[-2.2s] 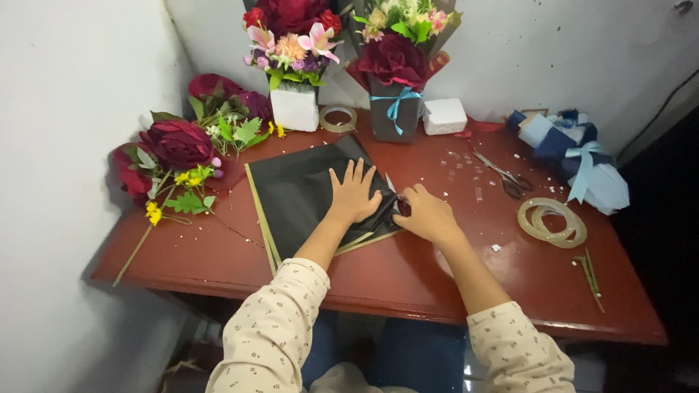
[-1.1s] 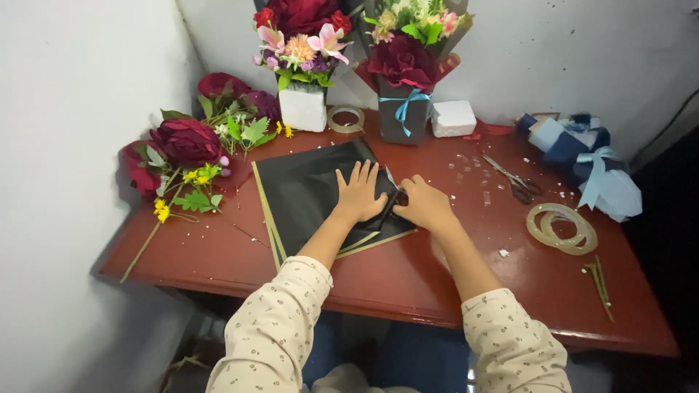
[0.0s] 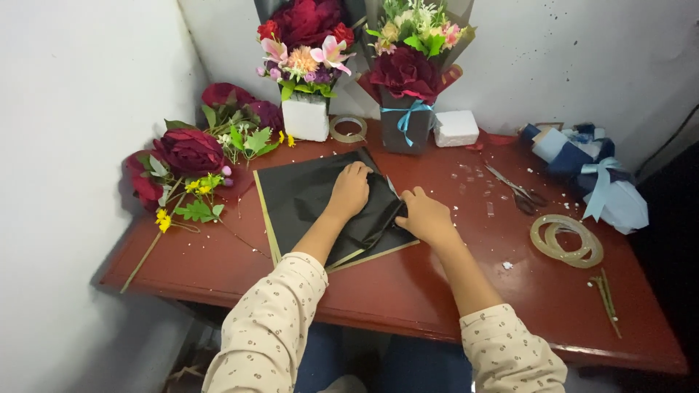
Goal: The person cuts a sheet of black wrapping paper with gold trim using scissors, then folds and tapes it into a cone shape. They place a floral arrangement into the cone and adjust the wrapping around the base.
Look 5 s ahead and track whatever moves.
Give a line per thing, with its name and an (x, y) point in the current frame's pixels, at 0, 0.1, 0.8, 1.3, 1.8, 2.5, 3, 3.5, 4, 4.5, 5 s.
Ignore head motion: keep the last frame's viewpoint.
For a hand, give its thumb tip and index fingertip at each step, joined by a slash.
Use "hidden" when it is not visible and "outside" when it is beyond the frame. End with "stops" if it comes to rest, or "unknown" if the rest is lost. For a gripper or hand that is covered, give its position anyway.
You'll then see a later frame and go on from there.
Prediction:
black-handled scissors: (396, 195) (397, 195) (392, 181) (385, 166) (382, 159) (382, 151) (378, 145) (372, 136) (367, 129) (386, 141) (461, 167)
left hand: (364, 180)/(371, 172) (367, 180)/(371, 171) (376, 185)/(373, 167) (375, 186)/(373, 165) (373, 185)/(370, 159) (374, 169)/(369, 154) (373, 170)/(370, 153) (374, 164)/(369, 153) (372, 161)/(368, 152) (368, 164)/(368, 144) (370, 164)/(376, 158)
right hand: (396, 218)/(404, 200) (397, 219)/(404, 201) (394, 209)/(399, 190) (397, 192)/(394, 176) (388, 195)/(391, 178) (395, 191)/(390, 174) (380, 183)/(385, 170) (385, 160)/(380, 157) (381, 153)/(377, 152) (393, 176)/(393, 162) (463, 196)/(460, 180)

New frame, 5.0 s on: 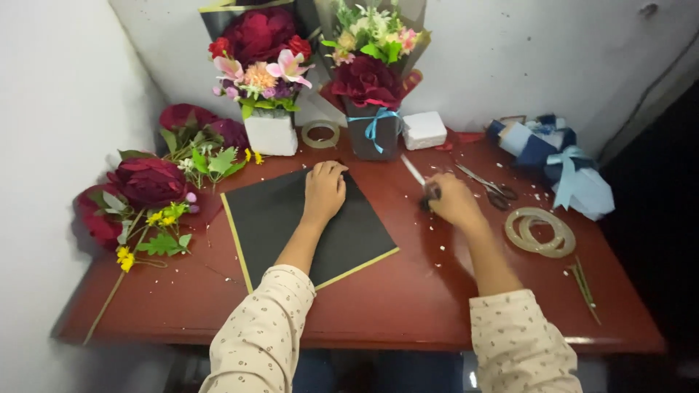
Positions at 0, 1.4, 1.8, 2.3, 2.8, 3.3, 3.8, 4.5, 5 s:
black-handled scissors: (423, 183) (412, 194) stops
black wrapping paper with gold trim: (309, 226) (309, 226) (311, 227) (335, 219) (334, 214) (328, 237) (335, 217) (335, 209) (331, 214)
left hand: (340, 177)/(346, 170) (340, 189)/(342, 179) (299, 191)/(291, 172) (290, 181)/(268, 162) (297, 193)/(291, 185) (287, 204)/(290, 201) (276, 199)/(272, 184) (289, 194)/(268, 181) (330, 217)/(309, 192)
right hand: (435, 200)/(431, 184) (356, 233)/(373, 216) (356, 228)/(367, 203) (390, 198)/(391, 193) (395, 185)/(403, 196) (385, 204)/(396, 181) (413, 182)/(418, 180) (399, 196)/(405, 196) (356, 227)/(360, 224)

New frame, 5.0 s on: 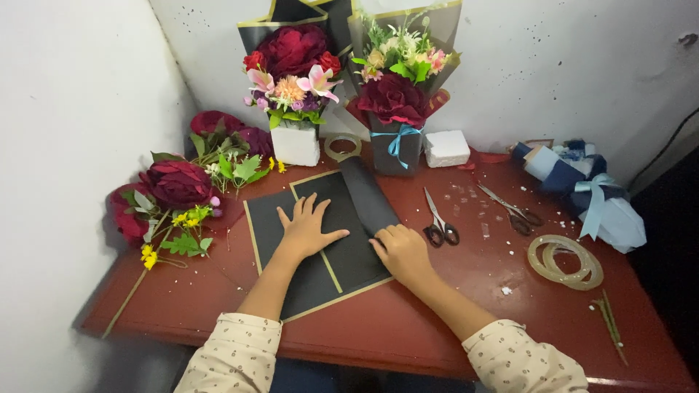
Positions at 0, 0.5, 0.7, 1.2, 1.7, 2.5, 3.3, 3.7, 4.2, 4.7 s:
black wrapping paper with gold trim: (347, 226) (347, 223) (345, 223) (342, 225) (343, 221) (349, 215) (357, 216) (359, 218) (360, 221) (368, 208)
left hand: (347, 229)/(327, 203) (338, 229)/(319, 202) (309, 219)/(291, 218) (324, 235)/(304, 236) (329, 248)/(313, 249) (362, 261)/(365, 243) (362, 261)/(370, 245) (363, 262)/(369, 244) (365, 264)/(372, 240) (364, 249)/(341, 217)
right hand: (372, 241)/(376, 239) (380, 245)/(371, 236) (372, 250)/(368, 237) (362, 257)/(358, 241) (362, 257)/(359, 241) (377, 249)/(371, 237) (380, 253)/(378, 229) (387, 235)/(395, 221) (387, 238)/(393, 221) (391, 220)/(396, 215)

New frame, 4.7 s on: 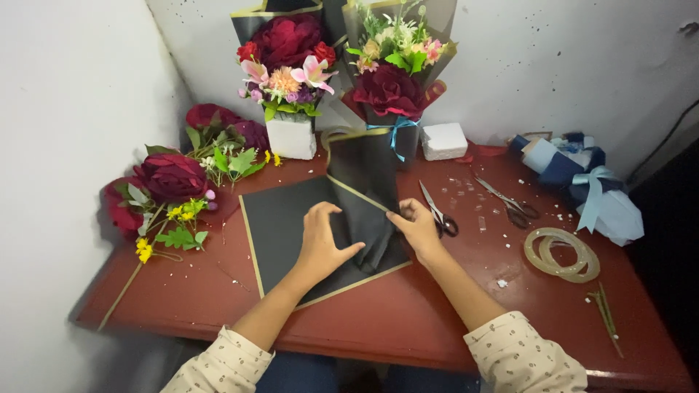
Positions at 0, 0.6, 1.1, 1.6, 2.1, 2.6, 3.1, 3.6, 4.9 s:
black wrapping paper with gold trim: (366, 202) (378, 180) (384, 185) (381, 193) (376, 194) (372, 198) (371, 194) (374, 199) (366, 224)
left hand: (362, 243)/(339, 211) (356, 228)/(351, 208) (357, 234)/(351, 212) (363, 247)/(359, 210) (358, 251)/(358, 216) (354, 243)/(361, 216) (352, 234)/(354, 207) (349, 235)/(327, 190) (369, 260)/(370, 238)
right hand: (390, 214)/(394, 209) (397, 198)/(394, 198) (401, 199)/(398, 187) (389, 208)/(394, 194) (394, 205)/(400, 191) (392, 213)/(398, 190) (391, 213)/(397, 194) (397, 214)/(421, 182) (373, 242)/(381, 218)

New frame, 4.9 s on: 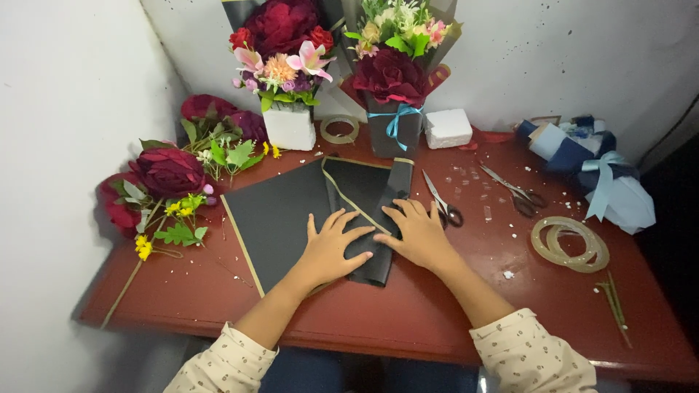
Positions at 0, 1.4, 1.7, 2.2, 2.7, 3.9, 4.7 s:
left hand: (371, 254)/(372, 231) (373, 264)/(373, 232) (373, 262)/(372, 230) (377, 267)/(379, 234) (375, 273)/(378, 235) (376, 262)/(376, 239) (371, 252)/(372, 231)
right hand: (376, 235)/(384, 210) (381, 230)/(391, 202) (384, 224)/(401, 201) (387, 228)/(401, 202) (384, 235)/(398, 202) (380, 252)/(388, 205) (381, 233)/(383, 206)

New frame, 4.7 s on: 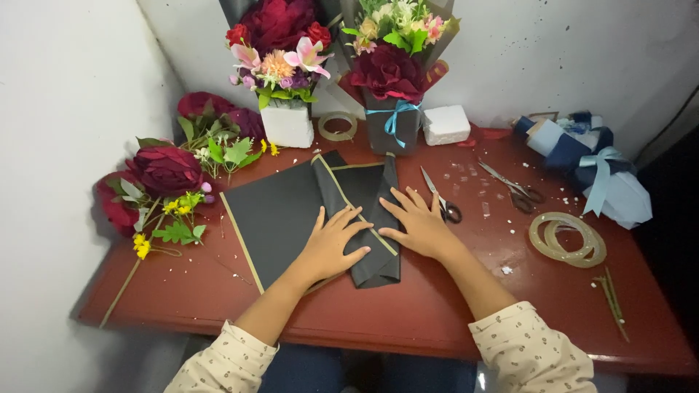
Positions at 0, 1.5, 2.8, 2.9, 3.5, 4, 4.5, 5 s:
right hand: (380, 230)/(382, 202) (430, 188)/(427, 183) (452, 180)/(453, 177) (452, 181)/(452, 178) (412, 176)/(419, 171) (370, 219)/(363, 209) (368, 220)/(363, 211) (371, 223)/(364, 216)

